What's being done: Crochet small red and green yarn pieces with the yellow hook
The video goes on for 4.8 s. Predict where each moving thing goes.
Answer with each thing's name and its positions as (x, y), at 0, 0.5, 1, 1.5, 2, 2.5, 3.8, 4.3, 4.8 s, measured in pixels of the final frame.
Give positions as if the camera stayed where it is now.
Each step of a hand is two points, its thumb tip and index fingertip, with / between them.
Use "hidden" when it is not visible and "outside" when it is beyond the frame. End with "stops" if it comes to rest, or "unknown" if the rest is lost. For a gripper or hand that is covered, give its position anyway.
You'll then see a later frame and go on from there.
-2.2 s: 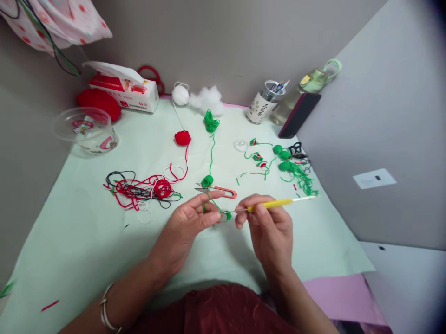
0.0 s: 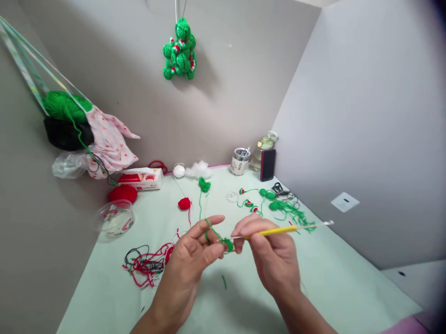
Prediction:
yellow-handled crochet hook: (277, 231) (248, 254) (257, 223) (260, 250) (254, 253) (257, 220) (261, 218) (259, 221) (255, 215)
small green crochet piece: (228, 245) (217, 236) (222, 239) (217, 233) (221, 239) (223, 239) (217, 237) (218, 236) (218, 240)
left hand: (225, 238)/(222, 217) (216, 225)/(218, 215) (221, 232)/(220, 220) (216, 227)/(216, 216) (220, 231)/(222, 219) (220, 230)/(221, 220) (216, 230)/(218, 222) (218, 228)/(218, 214) (220, 235)/(219, 220)
right hand: (251, 235)/(237, 238) (228, 236)/(214, 229) (235, 226)/(226, 227) (230, 237)/(218, 233) (231, 237)/(219, 233) (238, 225)/(228, 228) (245, 218)/(236, 223) (244, 222)/(234, 225) (244, 218)/(237, 223)

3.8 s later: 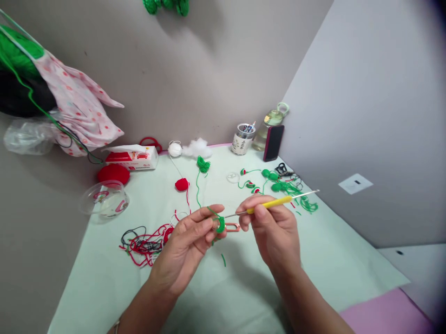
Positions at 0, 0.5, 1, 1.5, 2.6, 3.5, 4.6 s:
yellow-handled crochet hook: (275, 203) (274, 207) (268, 201) (265, 204) (259, 238) (267, 214) (267, 203)
left hand: (218, 216)/(220, 206) (220, 215)/(220, 197) (223, 223)/(221, 204) (221, 218)/(219, 203) (224, 218)/(218, 200) (222, 217)/(222, 202) (221, 221)/(220, 209)
right hand: (255, 204)/(243, 209) (253, 209)/(241, 211) (254, 204)/(244, 210) (249, 208)/(238, 213) (228, 227)/(217, 222) (243, 214)/(231, 216) (251, 209)/(239, 216)

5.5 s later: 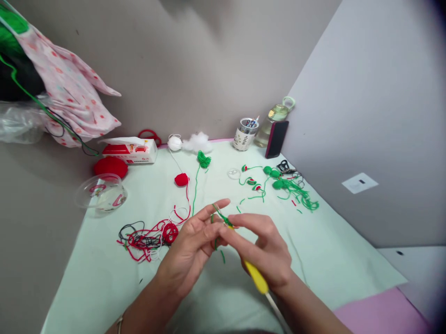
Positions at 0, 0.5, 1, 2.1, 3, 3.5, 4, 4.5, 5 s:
yellow-handled crochet hook: (254, 273) (274, 232) (279, 214) (272, 210) (276, 225) (271, 228) (258, 213) (260, 217) (262, 213)
small green crochet piece: (227, 223) (227, 224) (222, 226) (218, 222) (218, 218) (222, 222) (226, 225) stops
left hand: (226, 218)/(226, 199) (228, 218)/(219, 195) (226, 217)/(222, 201) (224, 216)/(220, 197) (222, 212)/(217, 197) (226, 216)/(218, 194) (229, 221)/(217, 194) (220, 215)/(223, 198) (230, 218)/(222, 198)
right hand: (233, 231)/(217, 232) (235, 222)/(224, 219) (253, 213)/(241, 214) (252, 208)/(239, 211) (250, 218)/(236, 217) (243, 220)/(230, 219) (239, 212)/(231, 213) (229, 219)/(234, 218) (239, 214)/(234, 215)

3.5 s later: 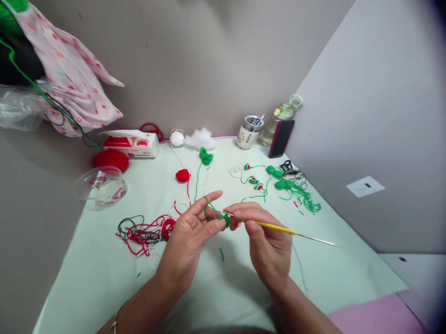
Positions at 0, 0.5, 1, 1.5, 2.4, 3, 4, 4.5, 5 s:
yellow-handled crochet hook: (277, 228) (263, 213) (265, 216) (268, 212) (254, 276) (279, 233) (280, 209) (286, 211) (286, 211)
right hand: (247, 219)/(234, 217) (243, 211)/(235, 211) (231, 217)/(237, 216) (243, 213)/(237, 213) (231, 233)/(214, 234) (241, 223)/(230, 220) (259, 211)/(244, 216) (260, 215)/(244, 217) (265, 211)/(252, 215)

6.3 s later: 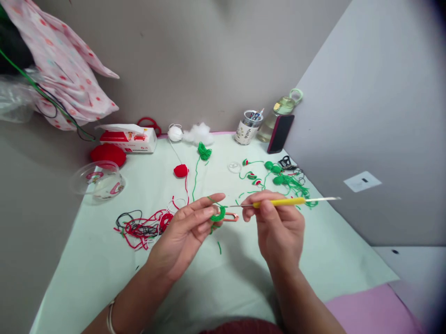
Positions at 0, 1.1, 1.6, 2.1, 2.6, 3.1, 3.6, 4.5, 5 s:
yellow-handled crochet hook: (282, 202) (273, 226) (281, 207) (258, 265) (275, 224) (276, 214) (248, 271) (280, 208) (283, 222)
small green crochet piece: (218, 214) (229, 220) (224, 222) (221, 217) (228, 219) (228, 224) (224, 219) (224, 225) (223, 219)
left hand: (222, 207)/(224, 197) (230, 215)/(223, 193) (224, 212)/(225, 198) (223, 210)/(220, 187) (231, 217)/(223, 189) (228, 214)/(229, 199) (224, 211)/(223, 190) (225, 214)/(229, 202) (224, 211)/(224, 194)
right hand: (258, 202)/(247, 202) (239, 215)/(226, 214) (256, 206)/(245, 209) (232, 226)/(219, 222) (240, 215)/(228, 214) (251, 211)/(239, 212) (225, 231)/(213, 230) (260, 207)/(244, 210) (255, 216)/(237, 215)

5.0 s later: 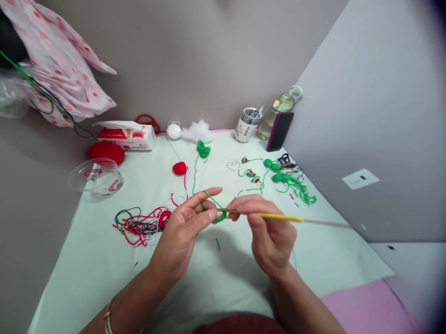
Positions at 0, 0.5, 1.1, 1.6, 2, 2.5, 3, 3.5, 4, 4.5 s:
yellow-handled crochet hook: (279, 217) (274, 200) (265, 231) (273, 202) (272, 199) (255, 260) (268, 239) (276, 199) (284, 207) (279, 197)
left hand: (221, 207)/(222, 191) (224, 207)/(223, 192) (229, 211)/(227, 193) (226, 209)/(222, 196) (225, 210)/(225, 200) (227, 209)/(227, 190) (226, 209)/(228, 193) stops
right hand: (252, 211)/(234, 210) (252, 202)/(238, 205) (231, 215)/(221, 209) (253, 203)/(241, 204) (255, 201)/(242, 206) (228, 222)/(215, 220) (237, 215)/(224, 211) (252, 202)/(238, 207) (255, 204)/(240, 204) (260, 196)/(247, 201)

